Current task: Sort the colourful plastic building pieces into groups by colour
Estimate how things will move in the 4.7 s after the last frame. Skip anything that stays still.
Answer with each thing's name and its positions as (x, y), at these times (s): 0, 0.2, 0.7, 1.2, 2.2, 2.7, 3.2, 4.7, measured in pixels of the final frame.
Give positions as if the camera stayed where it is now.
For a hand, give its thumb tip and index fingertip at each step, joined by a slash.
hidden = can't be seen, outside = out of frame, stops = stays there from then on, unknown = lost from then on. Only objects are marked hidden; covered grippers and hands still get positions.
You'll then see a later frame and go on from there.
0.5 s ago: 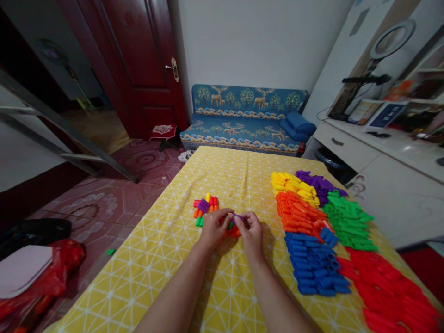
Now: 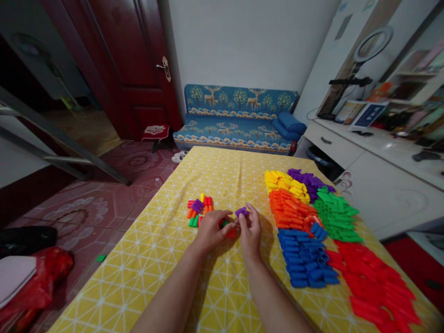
purple building piece: (242, 213) (243, 216) (313, 172) hidden hidden hidden hidden hidden
purple building piece: (198, 205) (198, 205) (198, 205) (198, 205) (199, 206) (213, 205) (220, 214) (316, 179)
left hand: (233, 222)/(234, 215) (232, 225)/(234, 221) (230, 223)/(234, 220) (229, 222)/(233, 221) (201, 210)/(203, 200) (211, 204)/(211, 199) (223, 213)/(220, 208) (229, 221)/(231, 219)
right hand: (240, 214)/(245, 205) (245, 215)/(247, 210) (315, 161)/(318, 168) (311, 168)/(311, 169) (213, 229)/(208, 216) (216, 222)/(217, 213) (222, 222)/(221, 207) (311, 182)/(316, 174)

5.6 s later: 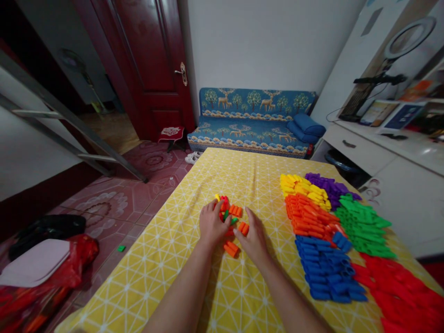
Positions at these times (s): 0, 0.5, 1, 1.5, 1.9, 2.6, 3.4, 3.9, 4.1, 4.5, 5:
red building pieces: hidden (237, 206) (243, 211) (249, 217) (249, 219) (255, 215) (314, 204) (299, 206) (294, 207) (306, 200) (411, 262)
left hand: (228, 215)/(224, 201) (232, 221)/(234, 210) (233, 219)/(234, 211) (234, 222)/(237, 211) (234, 221)/(239, 213) (228, 212)/(231, 206) (229, 212)/(232, 210) stops
right hand: (238, 227)/(246, 206) (243, 221)/(240, 206) (240, 217)/(236, 206) (246, 215)/(246, 209) (244, 217)/(242, 210) (259, 219)/(251, 208) (310, 205)/(308, 197) (254, 227)/(254, 215) (285, 209)/(286, 200) (306, 201)/(305, 196) (409, 259)/(408, 254)

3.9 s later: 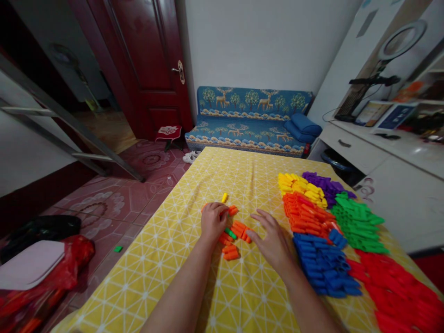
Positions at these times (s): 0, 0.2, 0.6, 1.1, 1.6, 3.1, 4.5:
red building pieces: (298, 204) (292, 205) (304, 199) (405, 258) hidden hidden hidden
orange building pieces: (241, 231) (241, 231) (241, 231) (241, 231) (241, 231) (235, 206) (314, 195)
right hand: (253, 225)/(253, 214) (284, 207)/(284, 199) (304, 199)/(303, 195) (402, 255)/(402, 250) (393, 277)/(381, 255) (238, 210)/(240, 202) (305, 201)/(309, 189)

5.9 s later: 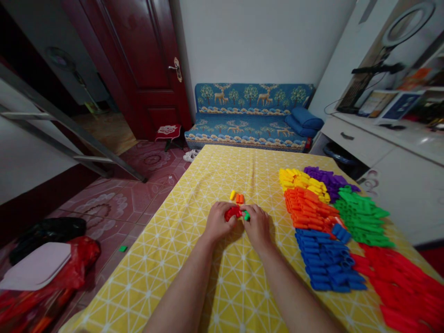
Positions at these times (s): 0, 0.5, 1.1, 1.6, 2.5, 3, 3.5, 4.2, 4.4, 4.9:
yellow building piece: (233, 195) (233, 195) (233, 195) (233, 195) (233, 195) (233, 195) (241, 190) hidden hidden hidden
green building piece: (246, 216) (249, 214) (263, 217) (380, 198) hidden hidden hidden hidden hidden hidden
red building pieces: (233, 212) (233, 213) (236, 212) (240, 212) (232, 221) (232, 221) (232, 221) (232, 221) (231, 219) (229, 216)
left hand: (234, 217)/(239, 208) (241, 214)/(243, 207) (241, 216)/(242, 216) (241, 215)/(242, 216) (225, 204)/(226, 196) (223, 203)/(229, 200) (223, 202)/(227, 198) (221, 201)/(226, 198) (218, 200)/(225, 197) (244, 224)/(241, 203)
right hand: (246, 215)/(240, 209) (247, 210)/(244, 205) (259, 207)/(256, 213) (397, 177)/(381, 185) (234, 203)/(232, 194) (237, 208)/(231, 193) (243, 197)/(239, 193) (237, 233)/(244, 209) (227, 248)/(234, 214) (241, 215)/(238, 207)

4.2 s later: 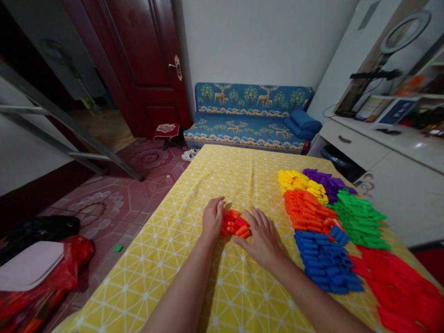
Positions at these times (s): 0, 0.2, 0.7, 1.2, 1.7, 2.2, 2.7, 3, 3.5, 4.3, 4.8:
red building pieces: (240, 222) (238, 220) (233, 217) (234, 219) (238, 217) (264, 209) (259, 218) (265, 220) (386, 250) hidden hidden
orange building pieces: hidden hidden hidden hidden hidden (240, 215) (229, 218) (231, 219) (239, 214) stops
left hand: (221, 201)/(226, 198) (218, 200)/(224, 197) (244, 225)/(241, 203) (233, 207)/(229, 201) (233, 207)/(232, 201) (245, 241)/(243, 231) (239, 219)/(241, 215) (243, 222)/(243, 212) (239, 216)/(238, 212) (234, 209)/(237, 215) (236, 226)/(245, 213)
right hand: (237, 234)/(244, 210) (226, 249)/(234, 215) (241, 215)/(238, 207) (241, 216)/(240, 206) (234, 217)/(234, 210) (262, 207)/(262, 204) (241, 217)/(241, 204) (244, 215)/(243, 207) (360, 240)/(372, 233) (312, 245)/(305, 236) (248, 226)/(244, 209)

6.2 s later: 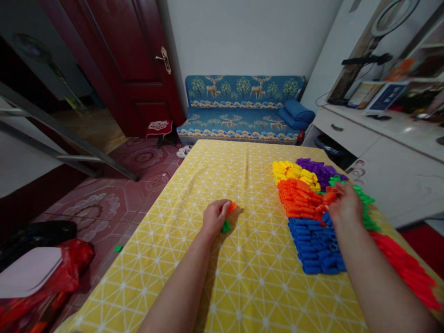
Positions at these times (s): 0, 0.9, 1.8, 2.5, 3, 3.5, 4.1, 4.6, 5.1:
orange building pieces: (231, 207) (238, 217) (260, 219) (318, 191) hidden hidden hidden hidden hidden
green building piece: (226, 227) (226, 227) (226, 227) (226, 227) (228, 231) (266, 217) hidden hidden hidden
left hand: (229, 202)/(232, 203) (239, 207)/(248, 203) (239, 208)/(245, 202) (224, 197)/(236, 197) (199, 191)/(212, 192) (198, 190)/(212, 192) (218, 194)/(221, 194) (241, 252)/(245, 243) (242, 273)/(248, 259)
right hand: (343, 184)/(337, 185) (239, 213)/(244, 201) (263, 208)/(258, 204) (317, 181)/(320, 178) (219, 253)/(214, 234) (268, 222)/(258, 216) (273, 226)/(269, 216) (241, 264)/(234, 244) (243, 280)/(238, 254)

